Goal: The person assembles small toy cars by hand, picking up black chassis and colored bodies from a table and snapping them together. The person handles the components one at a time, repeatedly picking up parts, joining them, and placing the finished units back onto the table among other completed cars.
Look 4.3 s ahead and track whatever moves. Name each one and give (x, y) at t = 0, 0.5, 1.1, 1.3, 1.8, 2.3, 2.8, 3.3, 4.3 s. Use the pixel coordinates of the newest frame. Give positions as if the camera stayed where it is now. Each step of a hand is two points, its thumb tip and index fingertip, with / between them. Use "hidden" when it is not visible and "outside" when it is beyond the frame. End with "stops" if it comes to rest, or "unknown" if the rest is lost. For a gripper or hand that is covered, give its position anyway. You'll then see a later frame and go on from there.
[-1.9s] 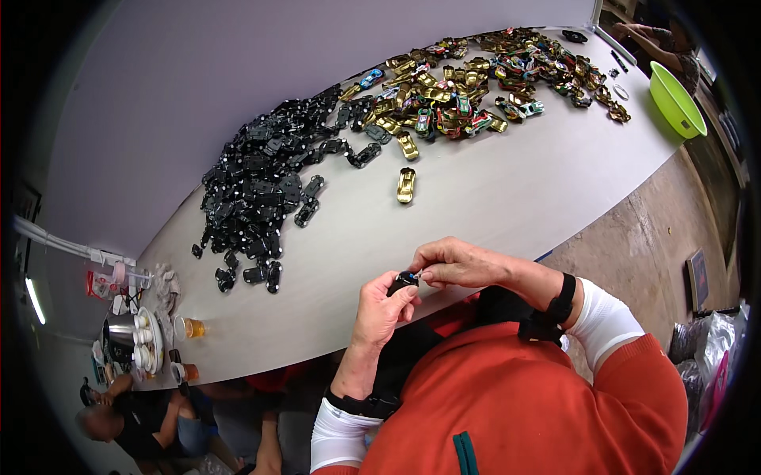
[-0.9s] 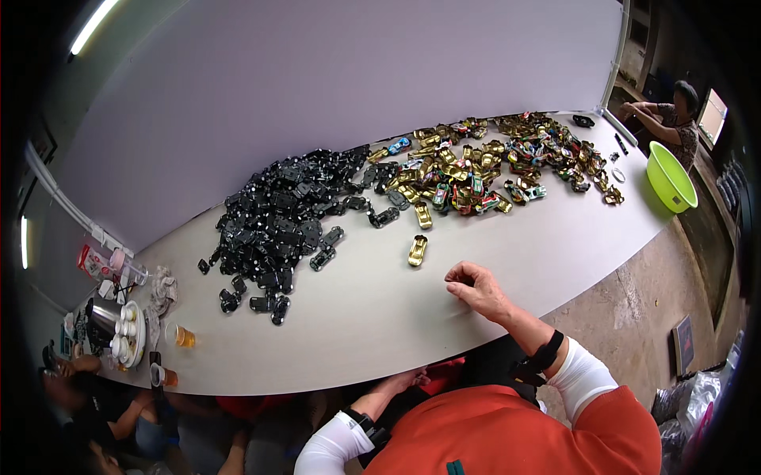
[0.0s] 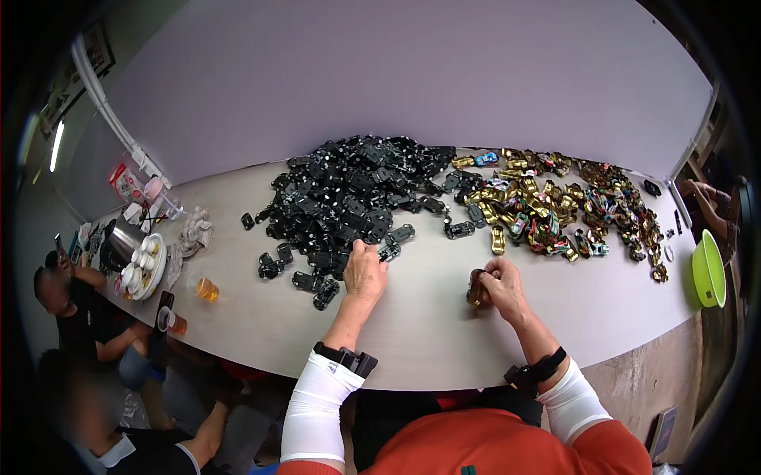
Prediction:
blue car body with gold inside: (477, 287) (451, 328) (465, 317) (461, 323) (469, 311) (465, 321) (461, 333) (453, 342) (455, 344)
black car chassis: (386, 253) (424, 321) (458, 348) (449, 349) (442, 336) (434, 338) (438, 339) (448, 345) (451, 348)
left hand: (384, 266)/(374, 254) (421, 328)/(419, 307) (456, 352)/(458, 331) (442, 346)/(448, 332) (430, 329)/(439, 318) (419, 331)/(435, 313) (430, 339)/(435, 315) (448, 353)/(446, 331) (463, 353)/(453, 336)
right hand: (482, 275)/(485, 273) (437, 318)/(434, 320) (466, 303)/(466, 301) (471, 313)/(457, 307) (464, 323)/(467, 304) (461, 333)/(459, 319) (459, 344)/(459, 328) (456, 353)/(452, 329) (463, 360)/(456, 332)

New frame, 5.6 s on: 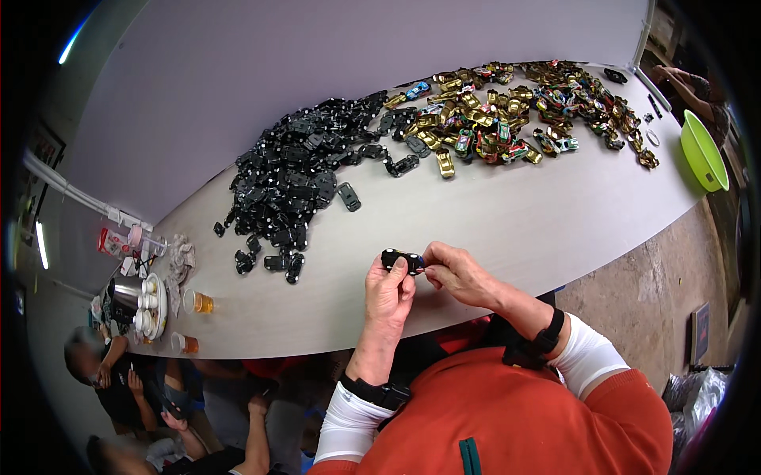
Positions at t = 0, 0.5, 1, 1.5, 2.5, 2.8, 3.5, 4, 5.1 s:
blue car body with gold inside: (404, 261) (405, 262) (418, 276) (416, 272) (441, 360) hidden hidden hidden hidden
black car chassis: (401, 261) (401, 261) (414, 281) (413, 275) (439, 363) hidden hidden hidden hidden
black car chassis: (348, 196) (348, 196) (348, 196) (348, 196) (348, 196) (348, 196) (347, 209) (346, 224) (404, 239)
red car body with gold inside: (445, 164) (445, 164) (445, 164) (445, 164) (445, 164) (445, 164) (445, 164) (445, 164) (422, 227)
small black-handled screwdriver: hidden hidden (432, 272) (449, 266) (479, 255) (455, 234) (369, 215) hidden hidden
left hand: (400, 257)/(399, 257) (405, 255)/(399, 258) (419, 284)/(422, 273) (420, 279)/(425, 272) (444, 361)/(445, 360) (451, 341)/(447, 318) (343, 212)/(349, 203) (341, 224)/(345, 215) (396, 239)/(402, 226)
right hand: (430, 269)/(426, 269) (432, 269)/(429, 270) (437, 273)/(427, 274) (433, 273)/(433, 274) (476, 233)/(469, 240) (445, 220)/(442, 220) (353, 205)/(351, 211) (382, 220)/(387, 217) (428, 242)/(428, 220)

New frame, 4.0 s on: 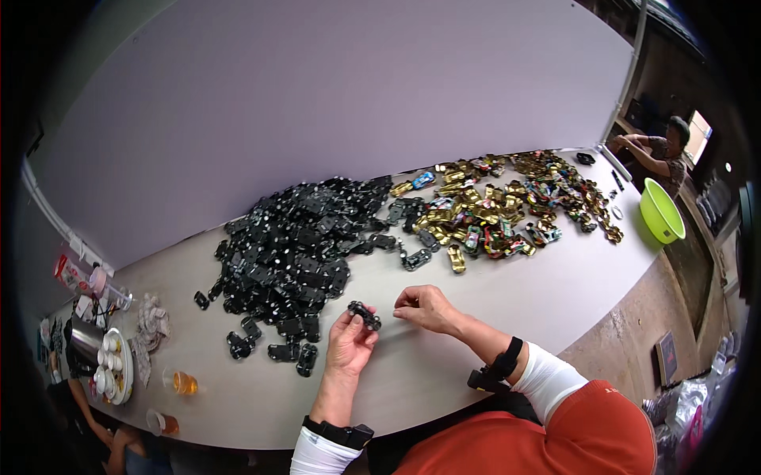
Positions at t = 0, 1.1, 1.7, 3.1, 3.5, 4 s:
black car chassis: (364, 316) (432, 334) (420, 328) (447, 340) (450, 346) (414, 333)
red car body with gold inside: (457, 259) (443, 320) (459, 316) (451, 336) (451, 337) (417, 331)
small black-handled screwdriver: hidden hidden (479, 319) (479, 338) (478, 323) (441, 336)
left hand: (359, 316)/(361, 307) (425, 334)/(429, 321) (416, 335)/(415, 317) (451, 350)/(446, 326) (455, 341)/(449, 315) (409, 328)/(403, 323)
right hand: (396, 312)/(400, 308) (450, 334)/(448, 314) (456, 331)/(459, 320) (459, 347)/(456, 331) (459, 339)/(463, 319) (450, 339)/(437, 338)

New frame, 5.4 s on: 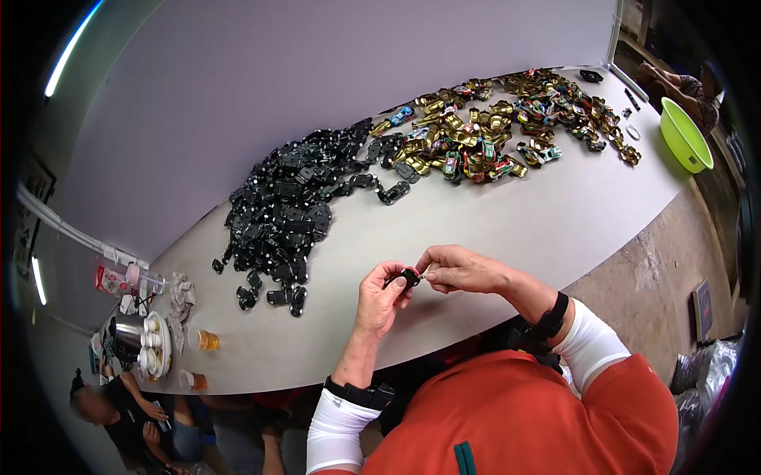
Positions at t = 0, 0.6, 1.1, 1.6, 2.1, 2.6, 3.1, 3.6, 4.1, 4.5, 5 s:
black car chassis: (404, 279) (406, 280) (409, 280) (416, 290) (416, 309) hidden hidden hidden hidden hidden hidden
red car body with gold inside: (410, 274) (409, 278) (412, 277) (418, 287) (420, 306) hidden hidden hidden hidden hidden hidden
black car chassis: hidden hidden hidden hidden hidden hidden hidden hidden (370, 271) (382, 260) (383, 261)
black car chassis: hidden hidden hidden hidden hidden hidden hidden (330, 260) (380, 239) stops
left hand: (403, 276)/(401, 268) (409, 277)/(408, 270) (412, 276)/(411, 272) (420, 286)/(417, 281) (422, 312)/(424, 307) (426, 334)/(432, 334) (372, 360)/(372, 347) (351, 273)/(312, 255) (364, 264)/(352, 252) (371, 244)/(378, 234) (394, 268)/(382, 247)
right hand: (429, 275)/(420, 277) (425, 278)/(423, 280) (427, 272)/(427, 274) (434, 285)/(435, 289) (439, 300)/(439, 306) (476, 204)/(475, 198) (467, 165)/(458, 144) (472, 184)/(458, 168) (475, 184)/(464, 174) (412, 255)/(399, 236) (394, 256)/(401, 266)

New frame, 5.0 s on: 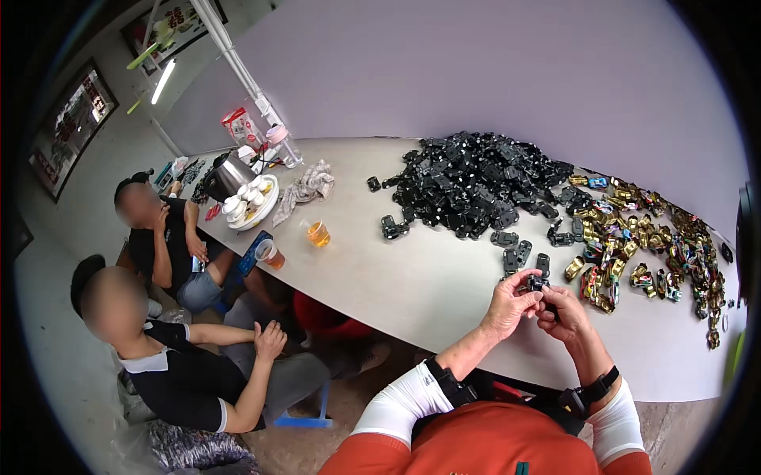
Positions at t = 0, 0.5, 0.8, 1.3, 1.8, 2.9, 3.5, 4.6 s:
green car body with gold inside: hidden (610, 287) (616, 291) (615, 293) (575, 309) (566, 323) (568, 319) (562, 312)
black car chassis: (534, 284) (519, 301) (525, 309) (531, 308) (526, 304) (537, 316) (542, 329) (542, 315)
left hand: (540, 295)/(540, 273) (517, 296)/(520, 290) (531, 311)/(532, 299) (525, 304)/(535, 291) (518, 301)/(528, 289) (532, 313)/(542, 301) (540, 327)/(547, 315) (540, 321)/(544, 300)
right hand: (544, 287)/(543, 297) (560, 321)/(560, 319) (611, 299)/(622, 291) (607, 304)/(616, 290) (570, 321)/(580, 304) (573, 311)/(589, 314) (560, 319)/(581, 321) (556, 329)/(565, 312)

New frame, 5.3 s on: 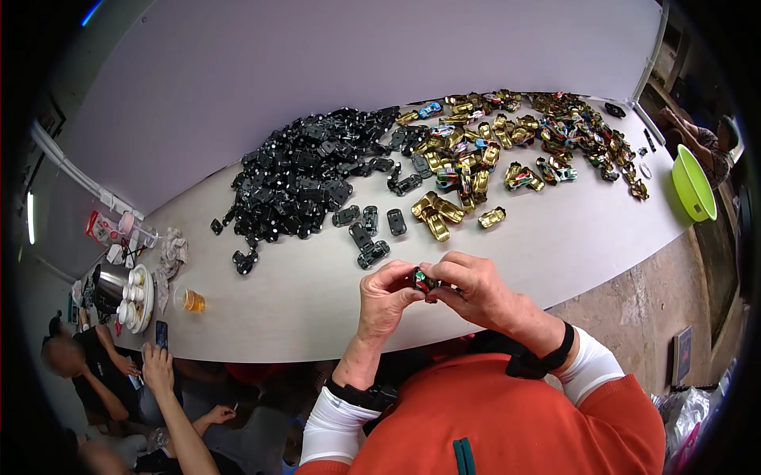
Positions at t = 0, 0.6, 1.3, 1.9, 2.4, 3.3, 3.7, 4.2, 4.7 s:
green car body with gold inside: (423, 279) (425, 284) (422, 272) (406, 272) (394, 266) (403, 269) (404, 279) (416, 289) (412, 284)
black car chassis: (419, 281) (422, 286) (420, 276) (403, 274) (393, 268) (400, 270) (403, 280) (413, 290) (410, 286)
small black-handled screwdriver: hidden hidden hidden hidden hidden hidden (439, 259) (434, 271) (430, 283)
left hand: (423, 294)/(420, 268) (425, 301)/(421, 266) (434, 281)/(427, 268) (396, 264)/(392, 266) (385, 258)/(384, 263) (403, 262)/(391, 267) (405, 272)/(407, 266) (419, 293)/(422, 284) (414, 287)/(418, 278)
right hand: (433, 294)/(425, 272) (432, 298)/(426, 271) (427, 300)/(417, 254) (421, 280)/(426, 279) (429, 268)/(424, 275) (426, 272)/(419, 271) (440, 262)/(431, 266) (427, 280)/(431, 278) (432, 283)/(426, 286)

